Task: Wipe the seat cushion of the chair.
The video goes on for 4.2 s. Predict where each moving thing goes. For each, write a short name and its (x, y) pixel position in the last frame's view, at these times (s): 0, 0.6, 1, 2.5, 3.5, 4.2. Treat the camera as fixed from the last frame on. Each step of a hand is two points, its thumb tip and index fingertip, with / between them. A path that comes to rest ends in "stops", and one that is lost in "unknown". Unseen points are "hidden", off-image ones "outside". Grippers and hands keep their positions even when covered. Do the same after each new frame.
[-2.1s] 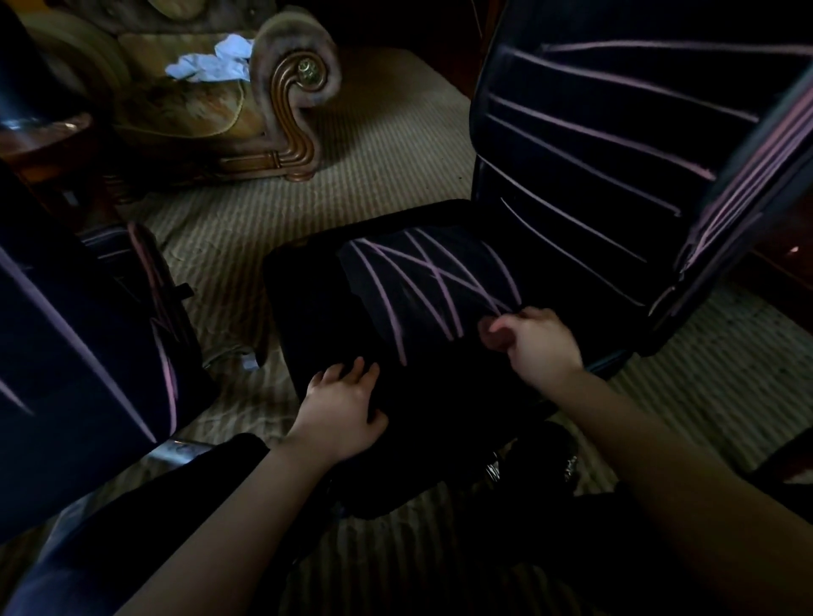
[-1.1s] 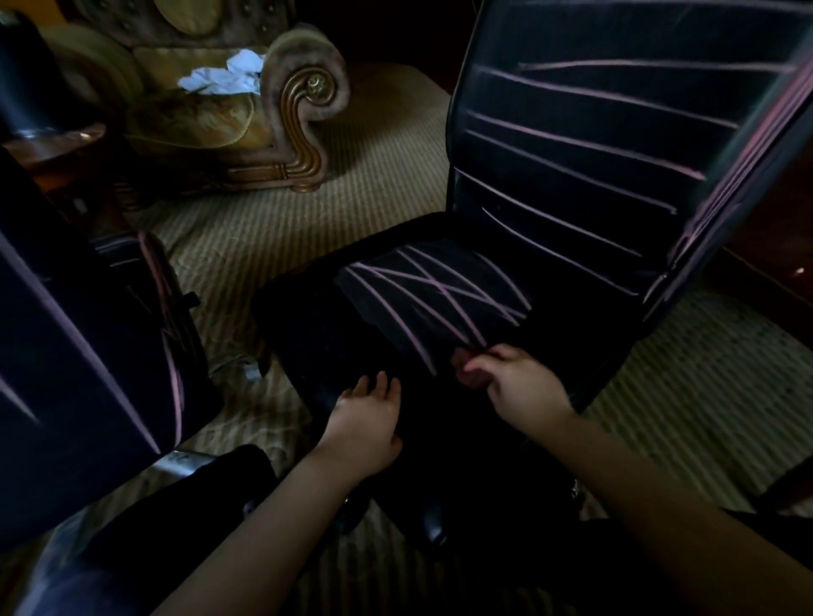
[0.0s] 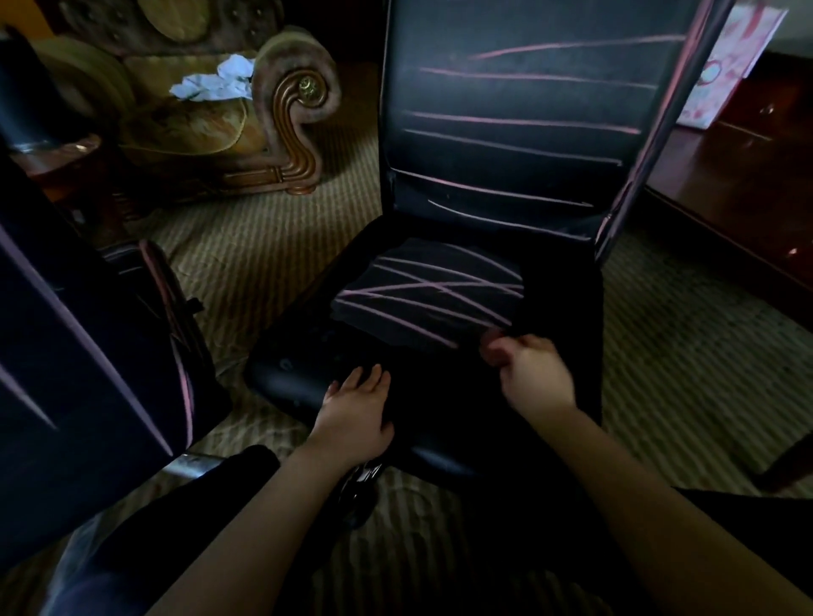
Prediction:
black swivel chair with pink marks: (483, 254) (460, 250) (458, 250) (433, 250) (445, 249) (497, 256)
reddish-brown cloth: (495, 347) (414, 350) (473, 336) (398, 337) (512, 326) (505, 307)
left hand: (393, 418)/(388, 363) (332, 379)/(326, 344) (335, 391)/(326, 350) (332, 388)/(325, 351) (378, 390)/(372, 339) (407, 373)/(407, 333)
right hand: (511, 375)/(496, 354) (433, 375)/(414, 354) (477, 365)/(467, 339) (415, 364)/(394, 341) (516, 358)/(504, 330) (520, 332)/(499, 317)

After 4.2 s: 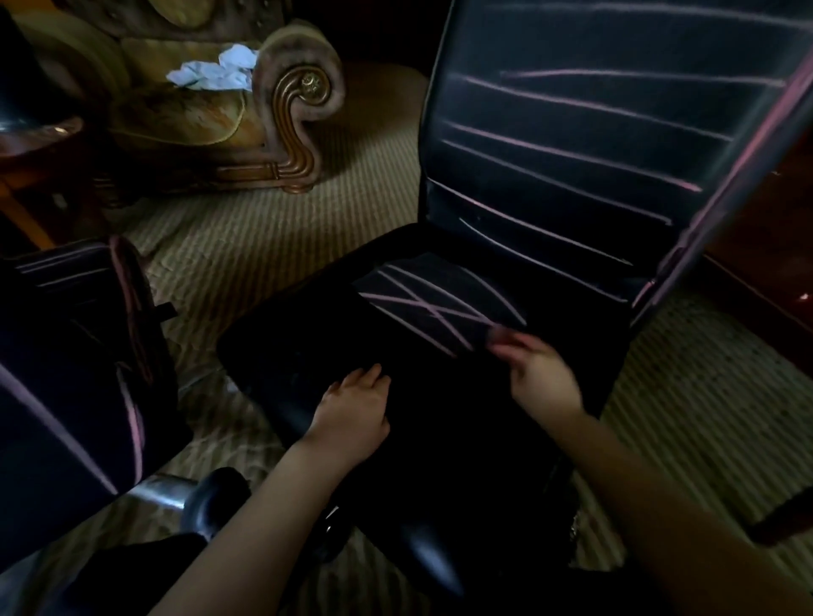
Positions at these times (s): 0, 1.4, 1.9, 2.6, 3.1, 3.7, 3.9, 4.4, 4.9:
black swivel chair with pink marks: (495, 279) (534, 303) stops
reddish-brown cloth: (502, 342) (538, 322) (539, 317) (545, 306) (504, 297) (496, 283) (491, 284) (497, 270) (472, 261)
left hand: (389, 413)/(393, 366) (371, 409)/(374, 362) (371, 409)/(374, 361) (365, 391)/(364, 345) (350, 368)/(351, 331) (354, 358)/(351, 319) (358, 357)/(355, 318) (348, 350)/(348, 313) (338, 346)/(343, 316)
right hand: (517, 370)/(494, 351) (540, 348)/(528, 324) (544, 340)/(528, 316) (548, 326)/(539, 309) (510, 318)/(497, 298) (505, 305)/(491, 285) (494, 306)/(482, 288) (497, 286)/(491, 271) (476, 277)/(466, 263)

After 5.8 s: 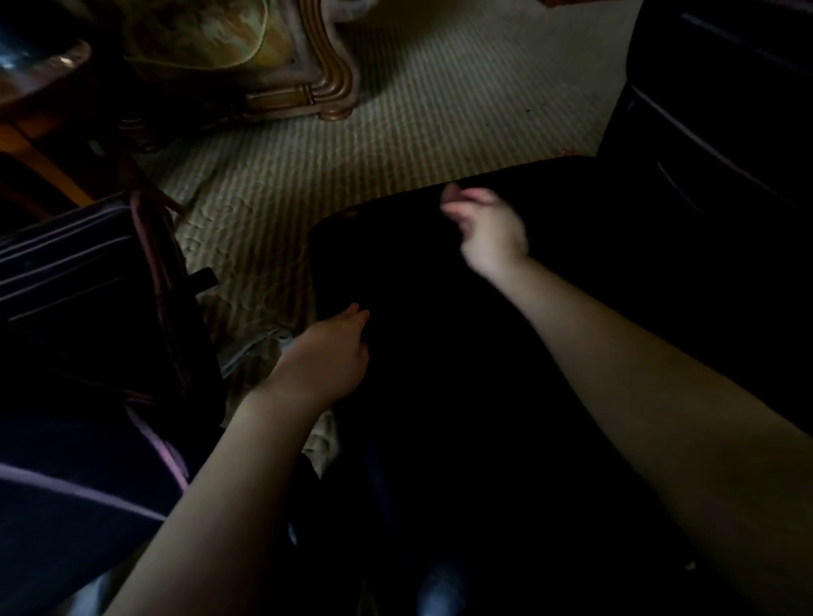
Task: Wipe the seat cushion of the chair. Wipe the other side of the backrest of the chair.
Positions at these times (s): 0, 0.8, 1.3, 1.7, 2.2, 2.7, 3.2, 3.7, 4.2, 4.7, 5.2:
black swivel chair with pink marks: (629, 267) (676, 270) (714, 290) (758, 291) hidden hidden hidden hidden hidden hidden hidden
reddish-brown cloth: (453, 202) (811, 360) (737, 457) (663, 552) outside hidden hidden hidden hidden hidden hidden
left hand: (362, 339)/(367, 302) (519, 478)/(519, 419) (483, 496)/(481, 438) (466, 485)/(464, 415) outside unknown
right hand: (457, 224)/(446, 211) outside/(789, 364) (764, 502)/(731, 462) outside/(636, 560) outside unknown

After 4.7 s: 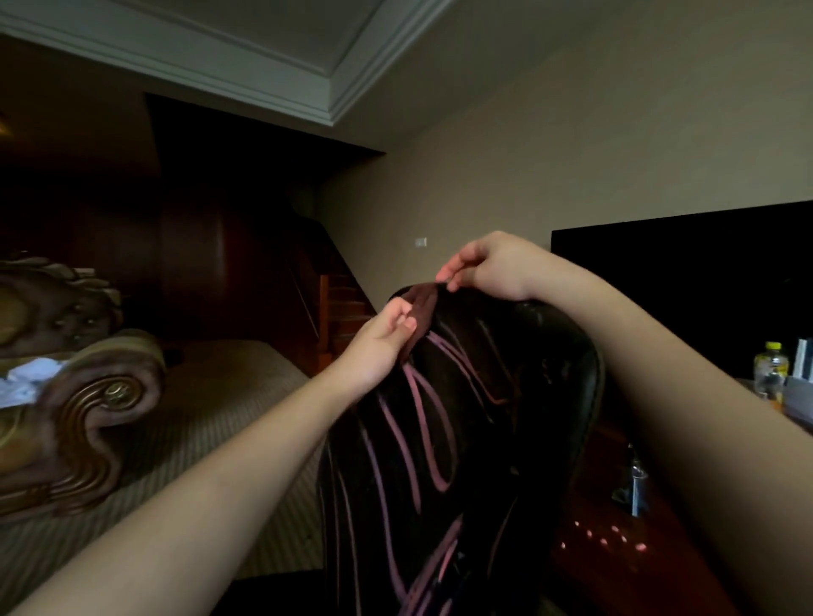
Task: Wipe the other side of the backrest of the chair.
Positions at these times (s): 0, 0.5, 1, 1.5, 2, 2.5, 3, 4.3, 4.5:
black swivel chair with pink marks: (426, 502) (423, 523) (416, 536) (407, 558) (393, 573) outside stops
reddish-brown cloth: (417, 318) (432, 333) (439, 334) (442, 336) (420, 327) (487, 306) (502, 338) (552, 449) (439, 404)
left hand: (419, 319)/(416, 329) (432, 337)/(439, 330) (431, 340)/(446, 333) (432, 343)/(448, 337) (425, 324)/(431, 300) (477, 328)/(495, 295) (514, 321)/(535, 290) (552, 422)/(596, 405) (457, 332)/(476, 310)
right hand: (461, 282)/(438, 278) (468, 288)/(451, 287) (477, 284)/(454, 291) (480, 272)/(464, 289) (517, 265)/(488, 269) (574, 252)/(540, 263) (641, 270)/(599, 280) (605, 268)/(559, 276) (557, 245)/(515, 253)

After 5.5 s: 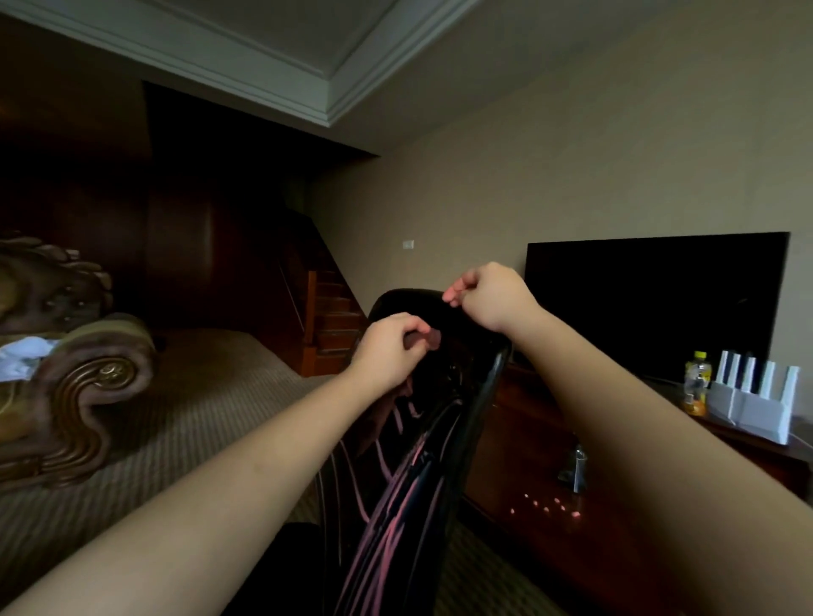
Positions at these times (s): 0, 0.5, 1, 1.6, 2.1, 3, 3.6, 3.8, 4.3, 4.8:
black swivel chair with pink marks: (387, 483) (381, 501) (376, 511) (370, 538) (372, 539) (381, 532) (381, 532) (381, 532) (381, 532) (366, 556)
reddish-brown cloth: (400, 375) (396, 408) (435, 432) (410, 459) (419, 465) (447, 425) (456, 392) (458, 406) (424, 445) (376, 518)
left hand: (419, 344)/(427, 336) (428, 354)/(424, 353) (452, 411)/(452, 403) (432, 427)/(436, 421) (443, 408)/(444, 401) (500, 370)/(512, 376) (500, 325)/(510, 325) (498, 346)/(512, 351) (443, 359)/(455, 356) (400, 446)/(407, 434)
right hand: (467, 297)/(443, 301) (461, 292)/(441, 298) (471, 295)/(446, 295) (475, 295)/(448, 299) (471, 297)/(446, 298) (574, 330)/(544, 331) (559, 339)/(528, 340) (549, 356)/(517, 355) (549, 351)/(518, 355) (533, 351)/(508, 348)

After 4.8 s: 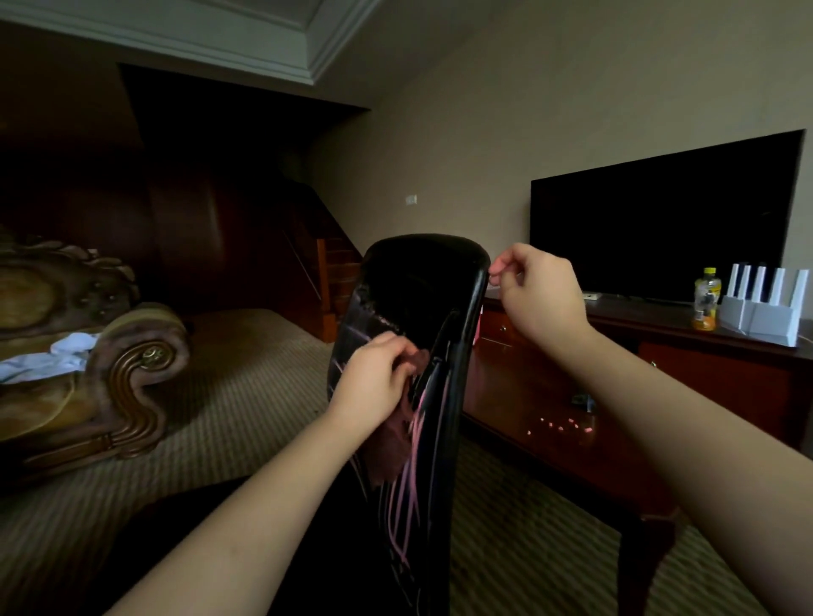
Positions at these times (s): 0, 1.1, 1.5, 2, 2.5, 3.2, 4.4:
black swivel chair with pink marks: (387, 451) (381, 474) (379, 475) (377, 482) (376, 482) (368, 487) (363, 501)
reddish-brown cloth: (394, 425) (388, 417) (395, 453) (394, 470) (387, 503) (388, 451) (386, 486)
left hand: (407, 368)/(413, 358) (416, 347)/(410, 340) (411, 383)/(404, 379) (400, 401)/(392, 394) (393, 426)/(387, 420) (412, 374)/(401, 371) (396, 411)/(390, 399)
right hand: (513, 272)/(491, 272) (463, 298)/(448, 301) (470, 309)/(452, 313) (469, 328)/(453, 330) (471, 336)/(451, 338) (451, 347)/(434, 350) (455, 483)/(432, 481)

